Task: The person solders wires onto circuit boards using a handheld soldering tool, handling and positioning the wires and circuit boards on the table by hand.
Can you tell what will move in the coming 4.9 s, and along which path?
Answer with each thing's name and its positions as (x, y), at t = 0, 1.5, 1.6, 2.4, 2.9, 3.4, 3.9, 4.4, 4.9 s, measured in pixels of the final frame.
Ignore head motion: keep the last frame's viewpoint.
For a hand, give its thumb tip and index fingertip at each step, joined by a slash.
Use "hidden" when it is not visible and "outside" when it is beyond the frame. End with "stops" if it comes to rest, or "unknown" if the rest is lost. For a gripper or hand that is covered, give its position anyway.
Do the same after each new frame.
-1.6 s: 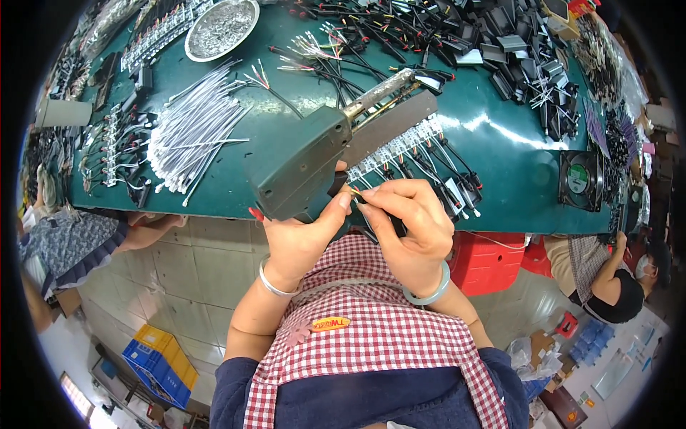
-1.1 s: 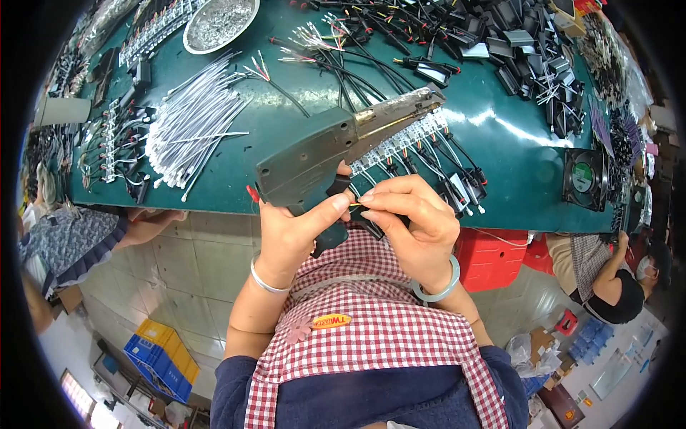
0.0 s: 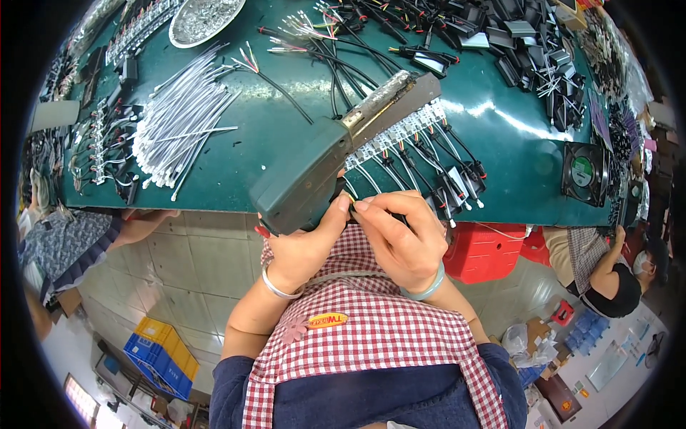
green soldering gun: (318, 163) (295, 250) (297, 251) (300, 248) (292, 258) (292, 256) (297, 253) (303, 256) (291, 262)
black cable with plastic housing: (359, 212) (371, 167) stops
left hand: (344, 200)/(328, 163) (299, 258)/(295, 243) (299, 259)/(294, 245) (299, 258)/(292, 244) (289, 257)/(287, 248) (292, 261)/(286, 246) (293, 258)/(291, 245) (294, 259)/(290, 249) (291, 261)/(284, 248)
right hand: (363, 212)/(365, 202) (379, 179)/(380, 167) unknown

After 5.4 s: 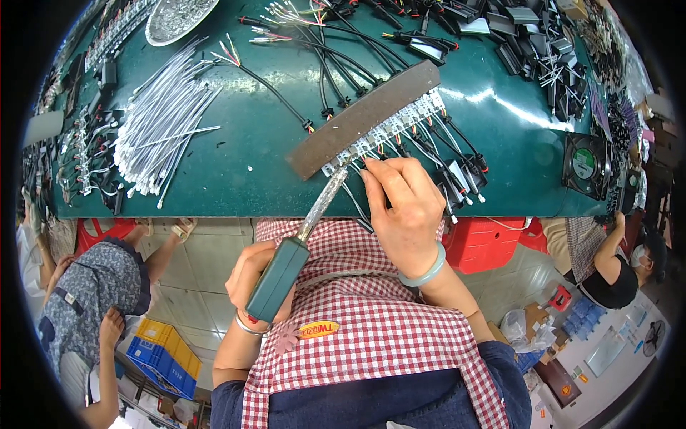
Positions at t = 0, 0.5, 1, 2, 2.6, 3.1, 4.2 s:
green soldering gun: (286, 262) (288, 261) (288, 261) (264, 265) (124, 117) (238, 158) (265, 139)
black cable with plastic housing: (364, 167) (365, 167) (364, 166) hidden (368, 174) (375, 190) (375, 190)
black cable with plastic housing: hidden hidden hidden hidden hidden (442, 41) (341, 202)
left hand: (285, 264)/(282, 252) (286, 263)/(283, 252) (286, 264)/(283, 253) (269, 261)/(264, 251) (163, 124)/(148, 120) (255, 188)/(223, 173) (314, 188)/(286, 146)

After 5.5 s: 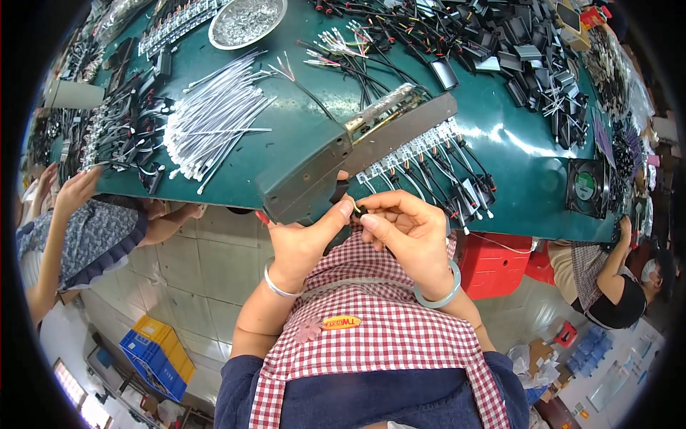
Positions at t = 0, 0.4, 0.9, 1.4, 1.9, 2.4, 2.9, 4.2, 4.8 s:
green soldering gun: (318, 166) (319, 172) (318, 173) (327, 188) (303, 245) (307, 261) (308, 261) stops
black cable with plastic housing: (361, 212) (376, 216) (379, 217) (393, 211) (389, 202) (388, 202) (387, 202) (393, 203) (387, 205)
left hand: (348, 205)/(332, 168) (351, 206)/(336, 174) (353, 202)/(335, 172) (352, 220)/(345, 196) (314, 253)/(309, 236) (311, 265)/(307, 251) (311, 266)/(306, 252) (305, 267)/(304, 254) (306, 268)/(305, 257)
right hand: (362, 227)/(360, 206) (367, 215)/(372, 197) (369, 214)/(377, 196) (385, 203)/(389, 191) (384, 194)/(389, 185) unknown

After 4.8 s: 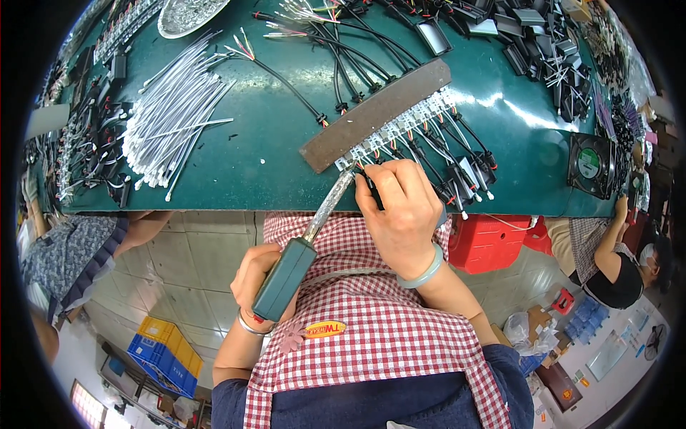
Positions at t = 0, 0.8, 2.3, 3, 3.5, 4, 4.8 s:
green soldering gun: (293, 264) (287, 272) (285, 269) (288, 267) (288, 267) (291, 266) (227, 206)
left hand: (290, 265)/(288, 255) (287, 267)/(281, 258) (288, 268)/(282, 256) (288, 268)/(284, 257) (288, 269)/(284, 258) (289, 269)/(286, 258) (255, 220)/(233, 200)

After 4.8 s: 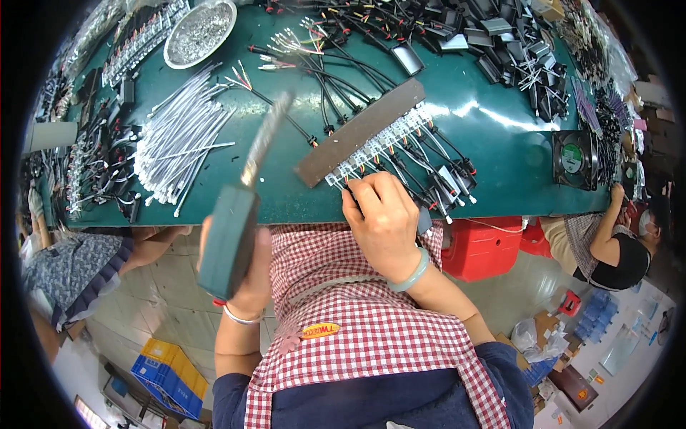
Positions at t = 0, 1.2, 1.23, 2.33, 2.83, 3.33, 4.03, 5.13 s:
green soldering gun: (233, 223) (158, 236) (160, 235) (168, 248) (193, 256) (164, 291) (175, 367) (173, 334)
black cable with plastic housing: hidden (382, 187) (382, 187) (385, 180) (396, 183) hidden hidden hidden
black cable with plastic housing: (354, 199) (367, 207) (367, 207) (370, 197) (374, 210) hidden hidden hidden
long brown metal bar: (360, 132) (487, 104) (491, 106) (496, 127) stops
white circuit board strip with wires: (377, 145) (377, 145) (377, 145) (378, 137) (376, 147) (397, 174) (105, 306) (101, 151)
left hand: (258, 236)/(238, 218) (197, 237)/(167, 223) (198, 236)/(168, 222) (206, 249)/(177, 234) (224, 261)/(195, 250) (194, 289)/(169, 279) (174, 347)/(164, 355) (177, 324)/(170, 327)
right hand: (351, 194)/(353, 185) (493, 129)/(499, 106) (498, 132)/(505, 111) (409, 131)/(425, 99) (422, 133)/(428, 100) (463, 149)/(464, 115) (92, 244)/(92, 229) (92, 132)/(104, 105)

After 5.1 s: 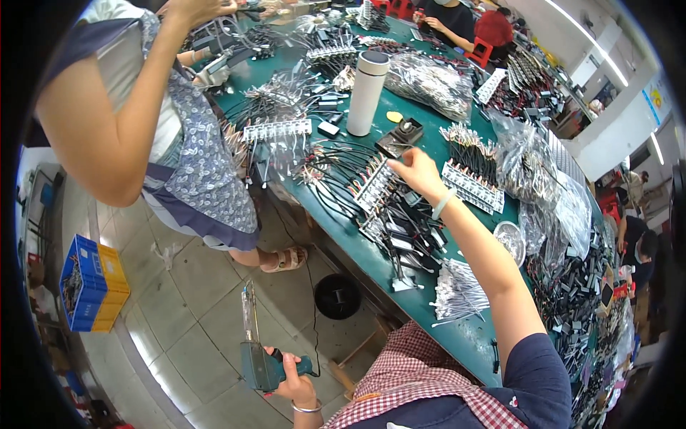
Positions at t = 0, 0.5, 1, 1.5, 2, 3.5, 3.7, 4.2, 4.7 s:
green soldering gun: (260, 358) (261, 364) (267, 364) (301, 365) (386, 359) (471, 356) (474, 357) (467, 358) hidden
white circuit board strip with wires: (376, 186) (368, 190) (367, 163) (573, 160) (553, 329) (522, 327) stops
stack of wired circuit board strips: (375, 214) (375, 214) (371, 189) (581, 193) (550, 338) (520, 341) stops
left hand: (282, 358)/(262, 350) (285, 364)/(266, 356) (291, 366)/(271, 358) (330, 368)/(313, 356) (405, 370)/(396, 357) (473, 371)/(480, 350) (477, 372)/(482, 352) (472, 372)/(476, 354) unknown
right hand: (384, 163)/(399, 159) (379, 188)/(401, 177) (376, 161)/(386, 149) (591, 152)/(581, 141) (562, 324)/(563, 315) (546, 336)/(550, 332) (549, 337)/(554, 331) (549, 336)/(553, 329) (539, 342)/(547, 336)

